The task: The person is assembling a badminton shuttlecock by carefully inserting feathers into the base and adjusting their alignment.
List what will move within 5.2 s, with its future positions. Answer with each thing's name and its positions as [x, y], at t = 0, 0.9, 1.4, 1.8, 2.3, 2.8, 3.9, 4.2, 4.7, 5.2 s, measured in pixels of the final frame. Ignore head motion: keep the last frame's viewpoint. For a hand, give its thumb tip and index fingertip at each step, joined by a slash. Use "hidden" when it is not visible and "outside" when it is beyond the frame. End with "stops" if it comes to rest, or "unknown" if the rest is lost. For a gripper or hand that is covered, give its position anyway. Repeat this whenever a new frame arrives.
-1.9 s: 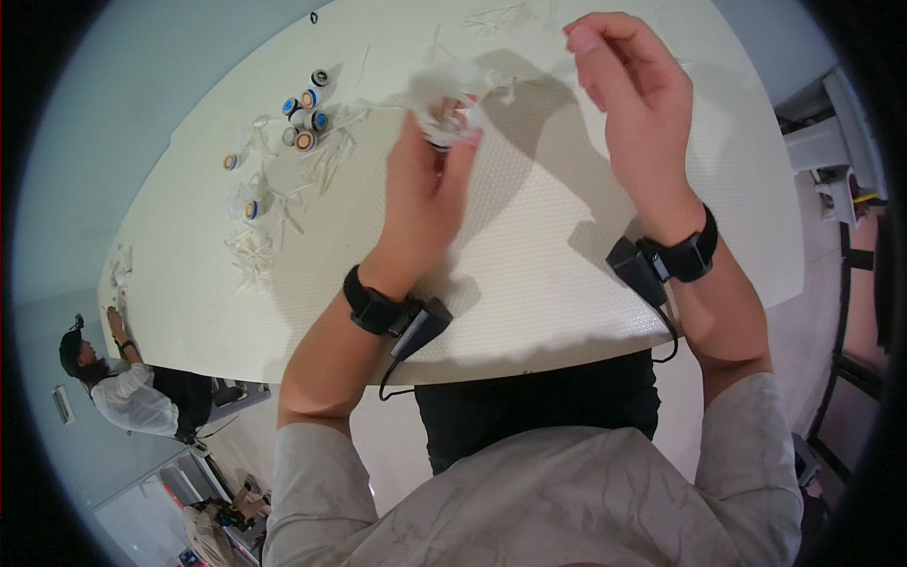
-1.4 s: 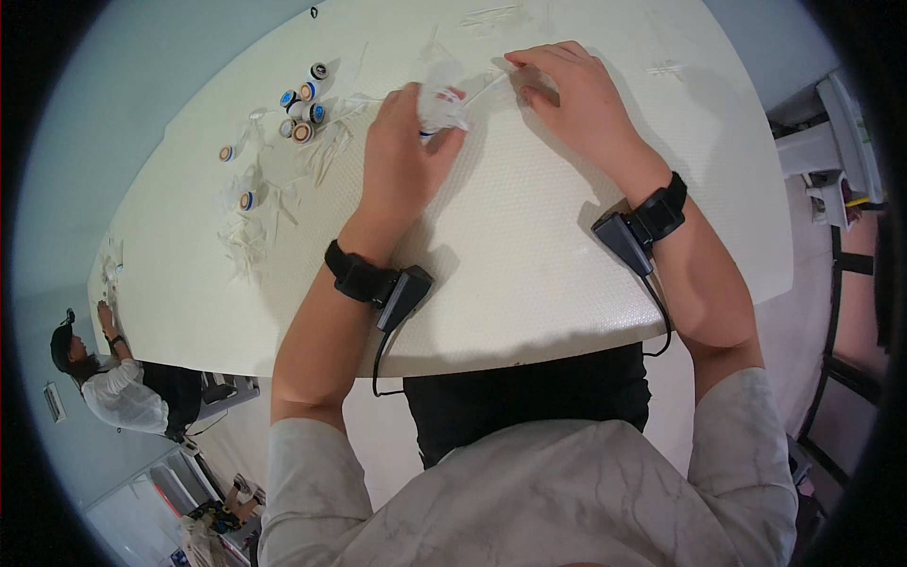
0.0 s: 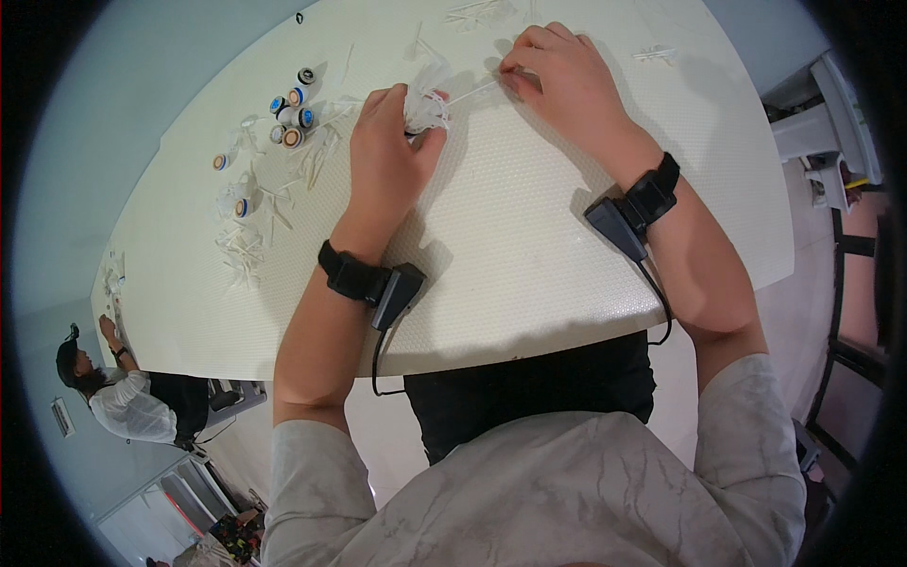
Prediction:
white shuttlecock with blue band: [427, 103] [369, 99] [374, 108] [370, 114] [434, 118] [458, 124] [464, 140] [464, 144] [472, 150] [473, 148]
white feather: [489, 85] [463, 70] [496, 72] [495, 77] [514, 69] [518, 82] [528, 120] [526, 106] [507, 78] [506, 76]
left hand: [438, 111]/[431, 92] [439, 107]/[417, 104] [465, 123]/[428, 111] [462, 127]/[425, 117] [476, 130]/[452, 109] [478, 142]/[460, 114] [492, 175]/[491, 143] [488, 175]/[488, 136] [488, 181]/[488, 135] [493, 172]/[486, 133]
right hand: [521, 73]/[511, 60] [478, 105]/[475, 87] [493, 82]/[486, 84] [499, 79]/[488, 85] [516, 78]/[504, 72] [512, 85]/[503, 71] [536, 106]/[508, 101] [526, 104]/[508, 95] [516, 82]/[499, 99] [515, 78]/[520, 103]

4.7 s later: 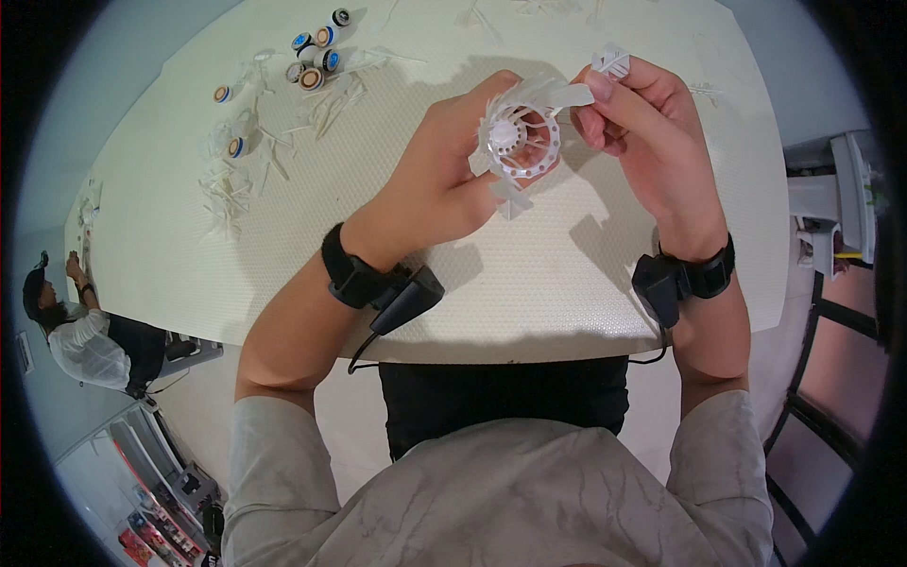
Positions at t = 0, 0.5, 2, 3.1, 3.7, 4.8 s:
white feather: [595, 74] [597, 71] [592, 73] [608, 89] [602, 95] [597, 84]
left hand: [530, 172]/[542, 124] [540, 164]/[541, 122] [529, 154]/[553, 105] [527, 159]/[544, 123] [530, 148]/[531, 110] [522, 153]/[550, 103]
right hand: [592, 80]/[565, 90] [592, 75]/[587, 101] [595, 71]/[591, 97] [597, 92]/[595, 79] [588, 107]/[598, 100] [586, 81]/[582, 72]

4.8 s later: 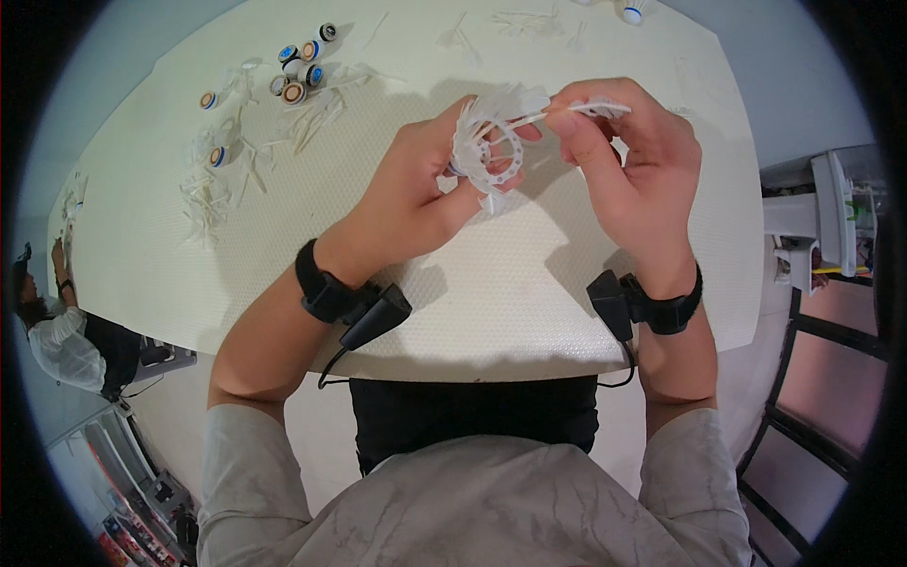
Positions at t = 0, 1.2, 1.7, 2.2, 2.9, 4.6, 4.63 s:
white shuttlecock with blue band: [488, 145] [491, 145] [485, 140] [488, 139] [481, 126] [479, 93] [480, 93]
left hand: [493, 176]/[523, 128] [488, 177]/[496, 137] [480, 175]/[488, 109] [490, 169]/[493, 119] [490, 167]/[479, 94] [487, 133]/[491, 119] [486, 126]/[494, 124]
right hand: [559, 107]/[555, 98] [550, 116]/[556, 130] [546, 116]/[549, 134] [551, 114]/[553, 136] [547, 116]/[544, 124] [554, 113]/[553, 121] [550, 115]/[552, 123]

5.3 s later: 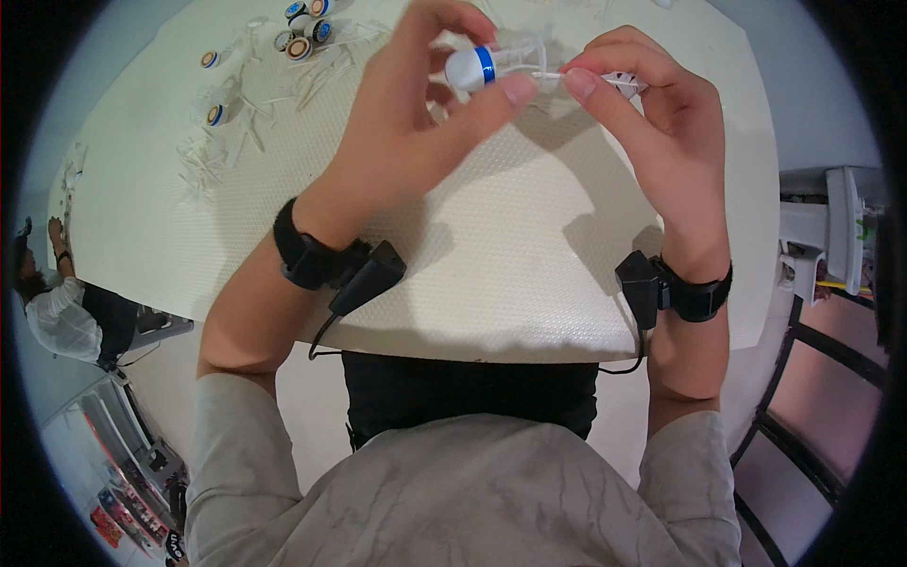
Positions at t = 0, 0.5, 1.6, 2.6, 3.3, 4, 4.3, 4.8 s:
white shuttlecock with blue band: [507, 62] [513, 84] [511, 79] [512, 105] [530, 108] [543, 95] [560, 98] [565, 107]
white feather: [590, 79] [583, 88] [582, 110] [567, 141] [576, 158] [598, 144] [604, 159] [608, 169]
left hand: [530, 69]/[520, 79] [514, 107]/[519, 57] [515, 125]/[478, 59] [509, 146]/[442, 83] [515, 151]/[455, 92] [518, 140]/[472, 57] [516, 130]/[483, 73] [517, 139]/[481, 87]
right hand: [579, 80]/[571, 74] [575, 94]/[568, 81] [589, 114]/[579, 93] [582, 186]/[564, 140] [561, 167]/[558, 116] [540, 133]/[529, 104] [557, 142]/[567, 108] [555, 154]/[574, 116]

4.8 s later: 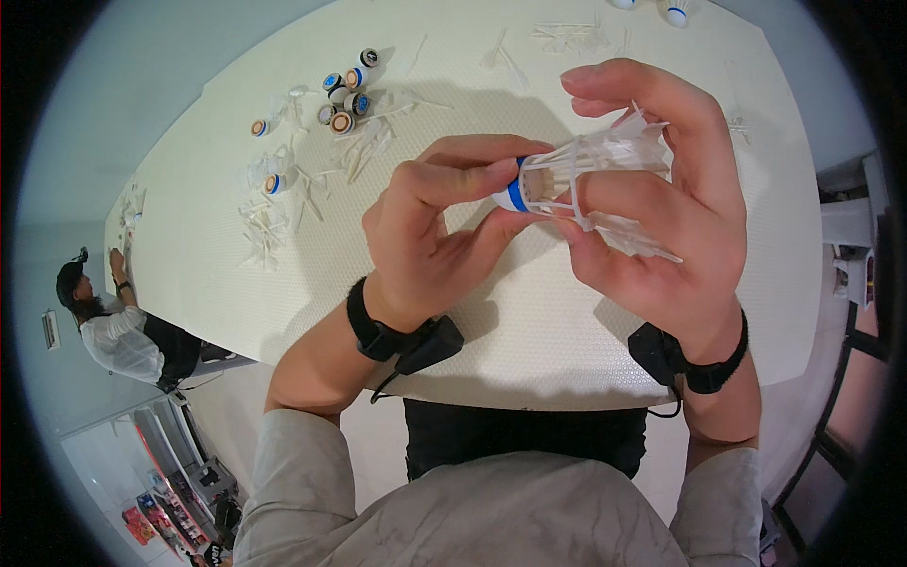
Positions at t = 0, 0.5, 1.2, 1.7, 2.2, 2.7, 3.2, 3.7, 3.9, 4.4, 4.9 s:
white shuttlecock with blue band: [578, 177] [579, 180] [573, 159] [560, 136] [555, 127] [533, 111] [509, 95] [472, 113] [475, 132] [429, 129] [438, 134]
white feather: [621, 235] [616, 232] [608, 198] [598, 146] [591, 130] hidden hidden hidden hidden hidden hidden
white feather: hidden hidden hidden hidden hidden [584, 170] [584, 170] [557, 161] [551, 159] [564, 120] [575, 117]
left hand: [541, 209]/[499, 168] [538, 206]/[500, 185] [540, 197]/[499, 165] [545, 191]/[498, 156] [536, 179]/[496, 144] [525, 160]/[482, 131] [506, 141]/[472, 111] [506, 132]/[509, 119] [522, 145]/[514, 137] [517, 136]/[490, 130] [521, 143]/[486, 137]
right hand: [574, 223]/[582, 191] [584, 218]/[572, 194] [588, 197]/[591, 179] [572, 177]/[575, 148] [591, 146]/[588, 129] [658, 82]/[630, 65] [632, 82]/[615, 70] [562, 159]/[563, 153] [566, 153]/[566, 145] [559, 138]/[569, 99] [557, 140]/[546, 123]

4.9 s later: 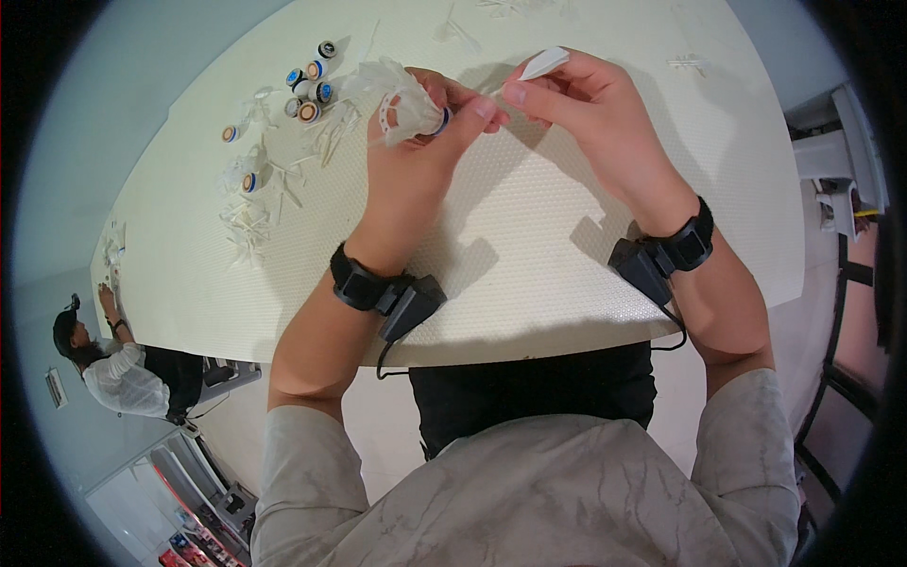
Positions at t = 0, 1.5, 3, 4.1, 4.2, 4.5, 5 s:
white shuttlecock with blue band: [402, 105] [432, 147] [464, 70] [495, 111] stops
white feather: [530, 71] [532, 73] [568, 113] [535, 135] [536, 136] [528, 141] [521, 139]
left hand: [482, 103]/[448, 101] [502, 118]/[458, 94] [480, 96]/[458, 80] [471, 129]/[479, 75] stops
right hand: [516, 93]/[504, 81] [527, 75]/[528, 95] [565, 107]/[547, 86] [556, 153]/[518, 130] [555, 150]/[516, 130] [542, 152]/[510, 135] [534, 148]/[528, 146]

